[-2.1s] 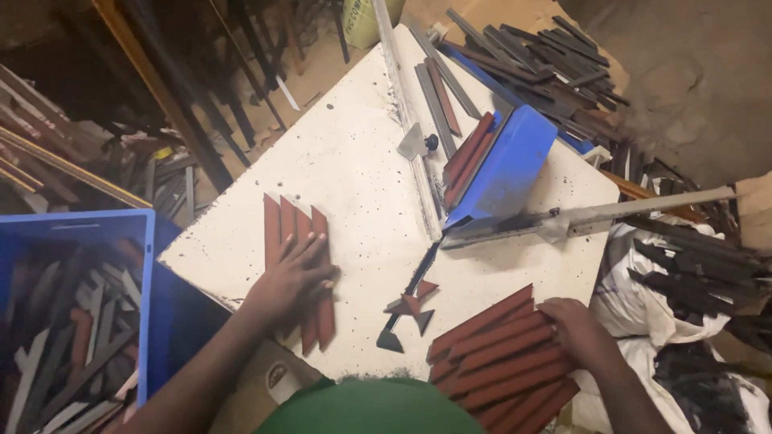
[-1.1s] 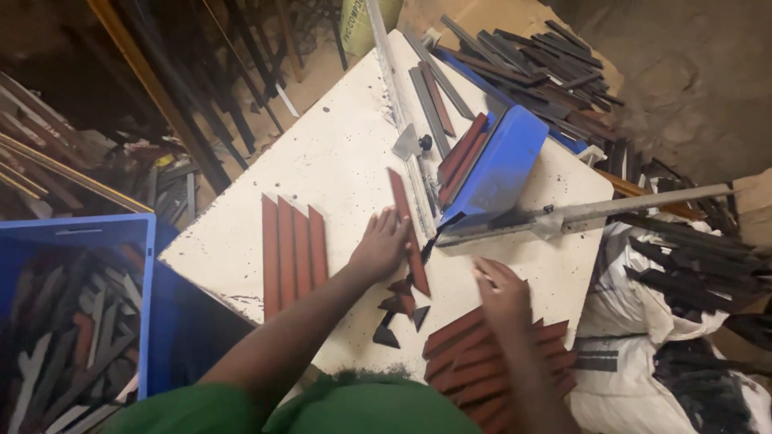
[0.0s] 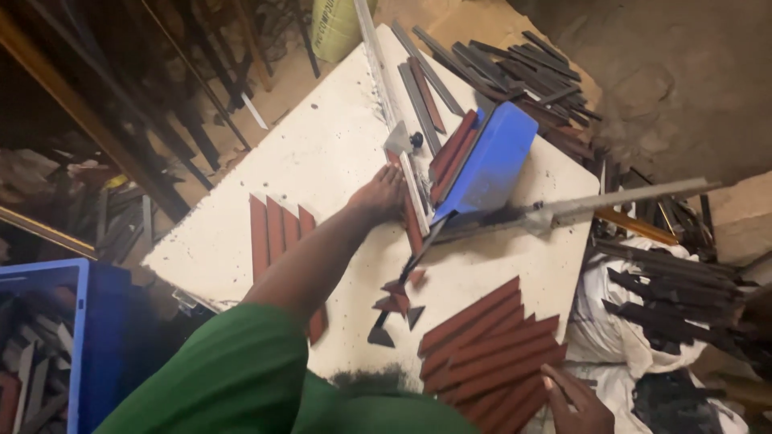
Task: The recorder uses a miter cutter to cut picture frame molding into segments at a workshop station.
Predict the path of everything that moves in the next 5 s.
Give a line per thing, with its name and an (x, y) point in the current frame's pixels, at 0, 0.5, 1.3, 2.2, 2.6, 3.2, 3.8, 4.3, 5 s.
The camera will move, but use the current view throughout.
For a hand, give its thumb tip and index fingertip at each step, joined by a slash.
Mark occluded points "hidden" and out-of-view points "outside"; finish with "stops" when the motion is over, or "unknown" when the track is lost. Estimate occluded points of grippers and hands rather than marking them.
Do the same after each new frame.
red-brown molding strip: (408, 207) (366, 238) (285, 260) stops
red-brown molding strip: (469, 312) (463, 344) (399, 234) (404, 207) (342, 250) (290, 237) stops
red-brown molding strip: hidden hidden hidden (470, 339) (470, 339) (387, 240) (405, 209) (401, 207) (304, 233)
red-brown molding strip: hidden hidden hidden hidden hidden hidden (467, 328) (467, 328) (407, 270)
left hand: (405, 217)/(403, 177) (381, 257)/(382, 227) (386, 244)/(399, 215) (407, 221)/(405, 182) (357, 281)/(361, 250) (394, 265)/(388, 234) (400, 230)/(398, 182) (402, 224)/(399, 176) (368, 297)/(364, 267)
right hand: (547, 382)/(547, 369) (507, 319)/(500, 308) (486, 323)/(485, 312) (539, 360)/(538, 340) (538, 350)/(527, 333) (421, 297)/(425, 272) (513, 362)/(522, 341) (506, 337)/(504, 312) (452, 309)/(455, 289)

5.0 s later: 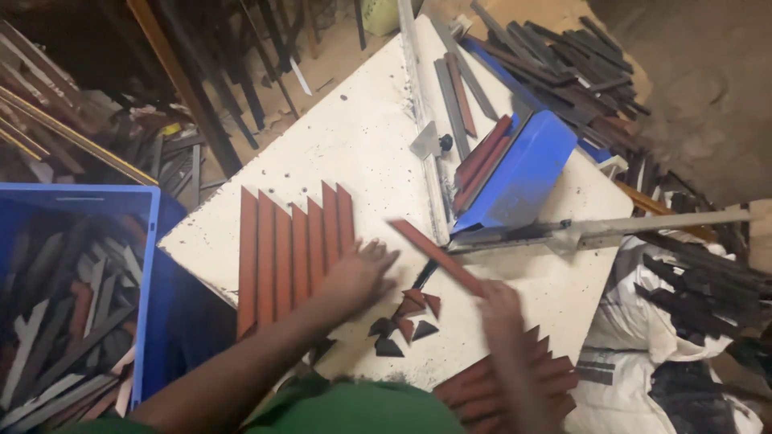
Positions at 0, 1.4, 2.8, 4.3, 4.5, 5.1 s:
red-brown molding strip: (437, 257) (435, 197) (361, 199) hidden hidden hidden
red-brown molding strip: hidden (494, 338) (432, 210) hidden hidden hidden
red-brown molding strip: hidden hidden (487, 354) hidden (480, 276) (429, 215)
left hand: (397, 280)/(394, 250) (430, 216)/(433, 164) (423, 228)/(428, 180) (113, 318)/(105, 307) (212, 287)/(206, 267) (428, 237)/(431, 211)
right hand: (479, 301)/(485, 281) (563, 365)/(559, 334) (538, 381)/(547, 362) unknown

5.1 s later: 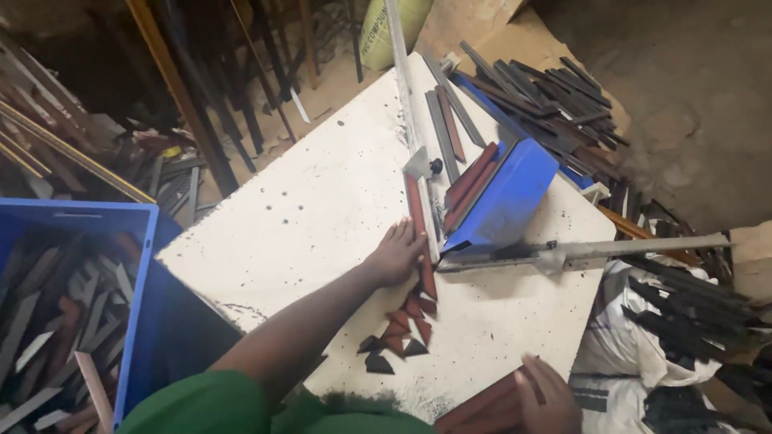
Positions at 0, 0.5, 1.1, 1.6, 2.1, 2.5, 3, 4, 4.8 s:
red-brown molding strip: (421, 235) (427, 234) (433, 217) (389, 235) (245, 260) stops
red-brown molding strip: hidden hidden hidden (509, 406) (398, 260) (423, 233) (426, 233) (399, 238) (265, 245)
red-brown molding strip: hidden hidden hidden hidden hidden hidden hidden (485, 400) (473, 376)
left hand: (420, 257)/(423, 231) (413, 243)/(424, 213) (431, 224)/(432, 184) (398, 256)/(398, 228) (398, 279)/(396, 249) (416, 255)/(419, 225) (411, 233)/(425, 213) (400, 263)/(407, 221) (325, 291)/(336, 276)
right hand: (518, 376)/(526, 360) (529, 402)/(536, 382) (554, 424)/(565, 407) (558, 408)/(554, 386) (443, 314)/(455, 293) (528, 396)/(537, 382) (536, 408)/(544, 394) (533, 365)/(515, 350) (517, 377)/(521, 367)

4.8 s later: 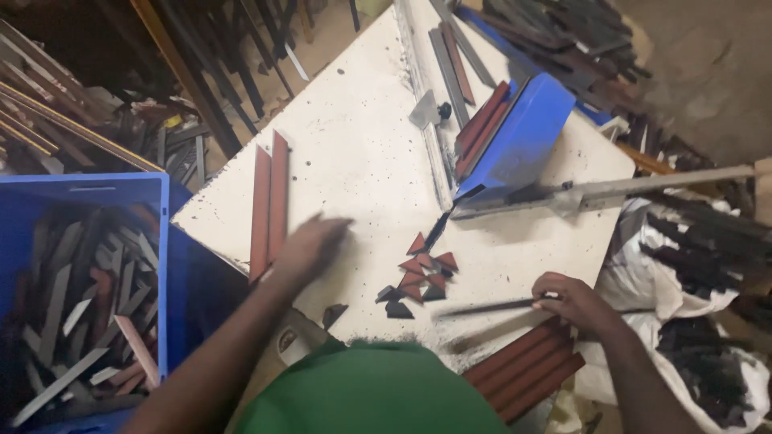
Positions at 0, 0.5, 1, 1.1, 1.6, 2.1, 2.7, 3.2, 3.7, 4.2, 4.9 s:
red-brown molding strip: (492, 307) (419, 195) (433, 178) (434, 173) (436, 158) (372, 176) (286, 166) stops
red-brown molding strip: hidden hidden hidden hidden hidden (512, 336) (412, 196) (429, 169) (436, 158) (370, 174) (304, 157)
red-brown molding strip: hidden hidden hidden hidden hidden hidden hidden hidden (538, 334) (528, 351) (433, 196)
left hand: (341, 235)/(350, 221) (420, 217)/(416, 186) (417, 178)/(429, 153) (425, 190)/(429, 149) (436, 164)/(438, 129) (389, 209)/(393, 177) (419, 214)/(416, 185) (423, 190)/(431, 148) (440, 182)/(438, 130) (390, 198)/(383, 167) (428, 204)/(426, 177)
right hand: (536, 306)/(539, 297) (477, 250)/(477, 231) (546, 339)/(550, 327) (550, 342)/(553, 327) (556, 347)/(560, 329) (553, 323)/(544, 309) (474, 263)/(480, 244) (566, 346)/(574, 331) (565, 368)/(570, 351) (568, 334)/(558, 320) (509, 296)/(514, 279)

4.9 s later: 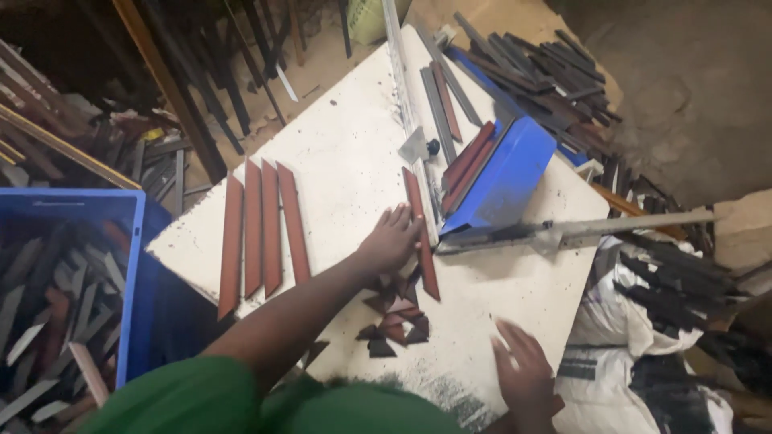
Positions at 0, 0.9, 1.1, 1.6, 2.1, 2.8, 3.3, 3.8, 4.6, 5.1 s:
red-brown molding strip: (421, 234) (428, 201) (426, 204) (310, 231) (290, 226) stops
red-brown molding strip: hidden (526, 398) (522, 400) (493, 393) (438, 276) (418, 226) (427, 211) (422, 203) (315, 212) (315, 212)
red-brown molding strip: hidden (522, 427) (522, 427) (522, 427) (522, 427) (522, 427) (522, 427) (515, 408) (417, 235) (420, 204)
left hand: (415, 241)/(415, 213) (424, 218)/(425, 166) (420, 222)/(424, 168) (321, 237)/(319, 207) (390, 283)/(394, 254) (403, 224)/(417, 202) (424, 211)/(426, 173) (420, 219)/(419, 178) (406, 244)/(403, 215) (412, 211)/(418, 175)
right hand: (493, 342)/(500, 325) (559, 422)/(565, 401) (550, 407)/(536, 380) (542, 370)/(529, 354) (488, 329)/(483, 314) unknown

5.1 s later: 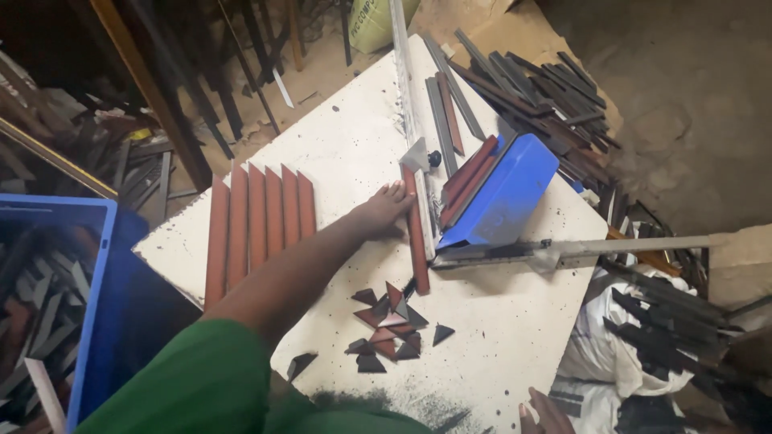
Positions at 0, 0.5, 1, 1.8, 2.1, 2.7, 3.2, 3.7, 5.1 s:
red-brown molding strip: (415, 229) (419, 215) (392, 215) (434, 373) (432, 386) (405, 356) (386, 342) (347, 337) hidden
left hand: (406, 228)/(415, 192) (416, 224)/(422, 175) (384, 206)/(387, 203) (367, 364)/(380, 332) (358, 363)/(374, 333) (332, 287)/(335, 268) (296, 261)/(322, 270) (280, 277)/(287, 262) (165, 294)/(177, 280)
right hand: (525, 410)/(529, 395) (554, 422)/(566, 404) (533, 408)/(538, 392) (484, 333)/(464, 319) (512, 340)/(472, 327) (508, 343)/(489, 324) (505, 338)/(486, 320) (442, 344)/(444, 332) (207, 324)/(186, 290)

